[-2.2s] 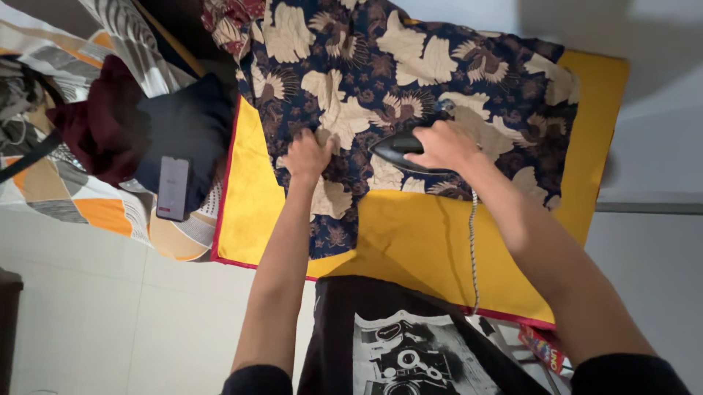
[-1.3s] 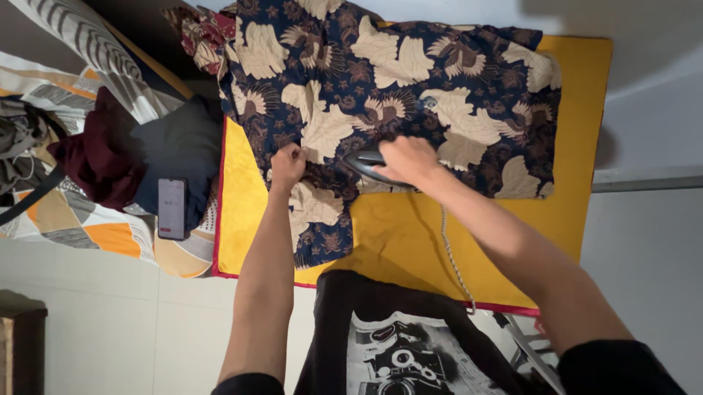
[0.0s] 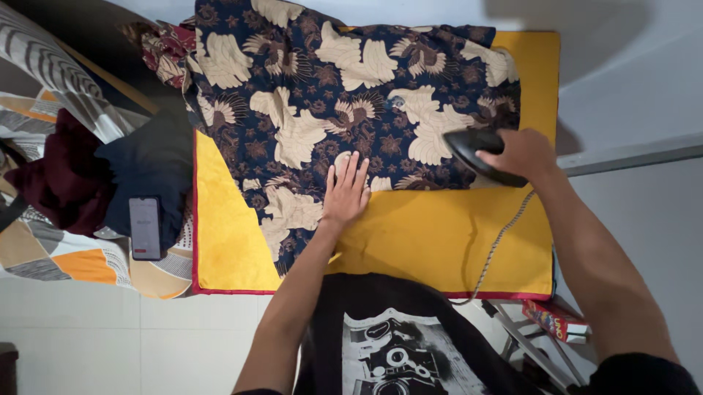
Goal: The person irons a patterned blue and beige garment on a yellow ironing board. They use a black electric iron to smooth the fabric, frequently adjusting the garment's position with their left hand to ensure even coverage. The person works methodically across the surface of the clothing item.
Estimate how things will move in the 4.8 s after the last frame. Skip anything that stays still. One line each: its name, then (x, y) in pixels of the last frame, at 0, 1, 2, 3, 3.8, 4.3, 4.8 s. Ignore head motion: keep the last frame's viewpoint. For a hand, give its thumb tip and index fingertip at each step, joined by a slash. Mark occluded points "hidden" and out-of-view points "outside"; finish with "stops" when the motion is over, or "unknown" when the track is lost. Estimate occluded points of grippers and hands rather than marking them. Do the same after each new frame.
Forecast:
black electric iron: (484, 155) (365, 160) (432, 152) (442, 165) (408, 163) (408, 165) (395, 163)
left hand: (367, 189)/(364, 160) (253, 197)/(234, 188) (254, 203)/(237, 196) stops
right hand: (479, 155)/(502, 144) (358, 166)/(370, 150) (424, 149)/(447, 143) (444, 167)/(459, 147) (409, 172)/(414, 141) (407, 169)/(411, 141) (389, 166)/(398, 141)

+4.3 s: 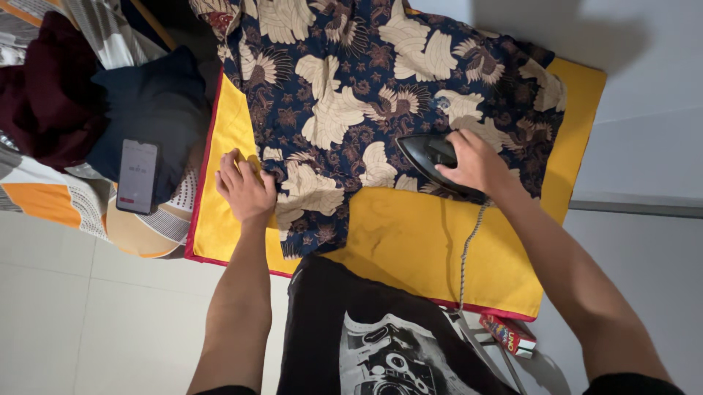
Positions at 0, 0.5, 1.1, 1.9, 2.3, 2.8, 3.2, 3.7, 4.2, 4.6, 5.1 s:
black electric iron: (439, 163) (427, 159) (422, 156) (404, 153) (400, 152) (397, 156) (396, 150) (394, 156) (388, 147) (383, 152) (379, 147)
right hand: (438, 167)/(448, 141) (422, 161)/(434, 137) (417, 159)/(440, 137) (402, 159)/(420, 142) (398, 158)/(414, 142) (396, 165)/(410, 141) (390, 152)/(413, 140) (394, 169)/(407, 147) (381, 150)/(403, 138) (378, 159)/(398, 142) (372, 154)/(392, 137)

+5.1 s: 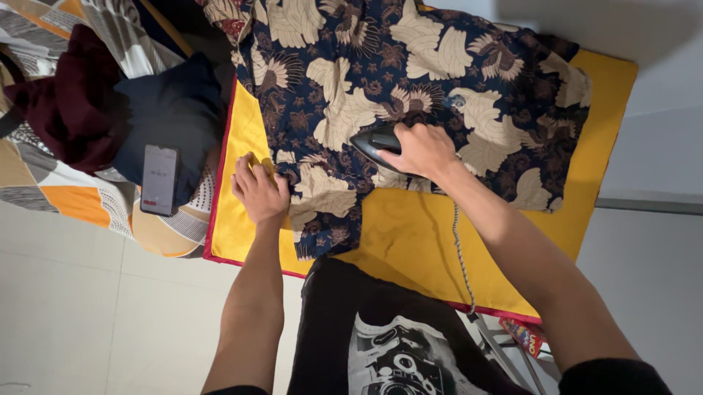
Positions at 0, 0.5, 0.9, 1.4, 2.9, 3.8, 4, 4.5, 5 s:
black electric iron: (388, 148) (448, 165) (491, 173) (480, 172) (418, 168) (472, 171) (515, 174) (533, 169) (545, 173)
right hand: (381, 156)/(401, 138) (442, 161)/(462, 154) (490, 169)/(512, 155) (480, 175)/(503, 159) (415, 170)/(432, 156) (468, 167)/(490, 161) (508, 163)/(530, 159) (531, 157)/(560, 162) (539, 168)/(562, 161)

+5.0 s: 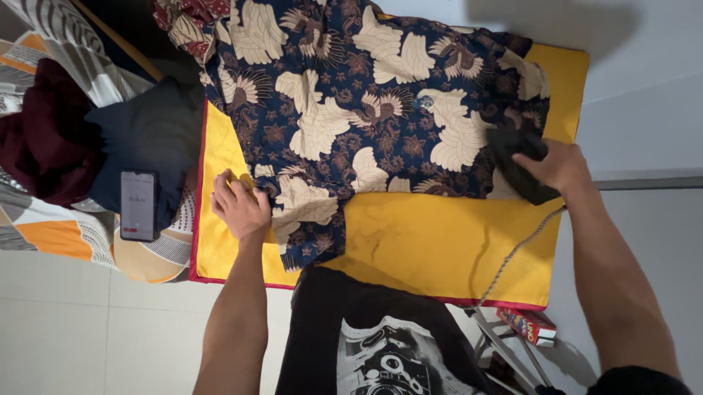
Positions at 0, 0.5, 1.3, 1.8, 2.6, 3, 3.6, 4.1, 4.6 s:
black electric iron: (522, 163) (498, 163) (444, 159) (410, 158) (373, 158) (364, 154) (351, 148) (337, 146) (333, 145)
right hand: (515, 159)/(537, 150) (492, 165)/(514, 152) (435, 160)/(454, 146) (402, 162)/(419, 146) (370, 164)/(386, 144) (357, 157)/(376, 140) (343, 153)/(361, 136) (331, 153)/(347, 134) (324, 149)/(340, 134)

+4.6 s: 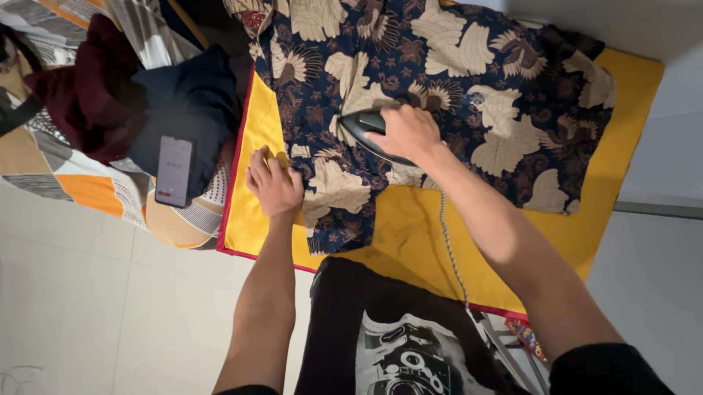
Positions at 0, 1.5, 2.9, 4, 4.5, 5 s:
black electric iron: (376, 135) (432, 146) (410, 144) (405, 143) (406, 145) (393, 144)
blue and beige patterned shirt: (421, 104) (421, 104) (443, 104) (445, 99) (449, 100) (450, 97)
left hand: (292, 171)/(277, 162) (294, 172)/(282, 165) (337, 152)/(311, 139) (340, 142)/(336, 133) (333, 149)/(332, 141) (319, 141)/(306, 131)
right hand: (367, 139)/(384, 125) (425, 147)/(443, 132) (401, 144)/(417, 131) (397, 143)/(412, 130) (396, 149)/(412, 134) (384, 152)/(399, 133)

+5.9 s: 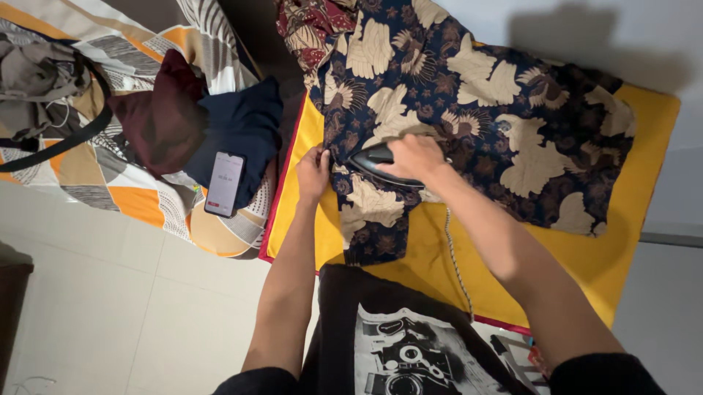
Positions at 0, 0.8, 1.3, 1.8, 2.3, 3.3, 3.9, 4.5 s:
black electric iron: (386, 165) (564, 206) (570, 239) (530, 283) (549, 305) (549, 305) (549, 305) (525, 285)
blue and beige patterned shirt: (446, 127) (445, 131) (444, 138) (441, 131) (444, 135) (497, 62) (437, 118) (442, 118)
left hand: (326, 150)/(324, 151) (337, 174)/(327, 172) (357, 239)/(352, 239) (353, 243)/(349, 249) (357, 242)/(362, 241) (426, 43)/(427, 50) (367, 228)/(364, 228) (367, 249)/(364, 257)
right hand: (378, 168)/(396, 154) (549, 185)/(579, 184) (556, 213)/(586, 226) (510, 252)/(538, 243) (383, 241)/(392, 231) (531, 48)/(536, 35) (404, 225)/(402, 229) (507, 253)/(530, 252)

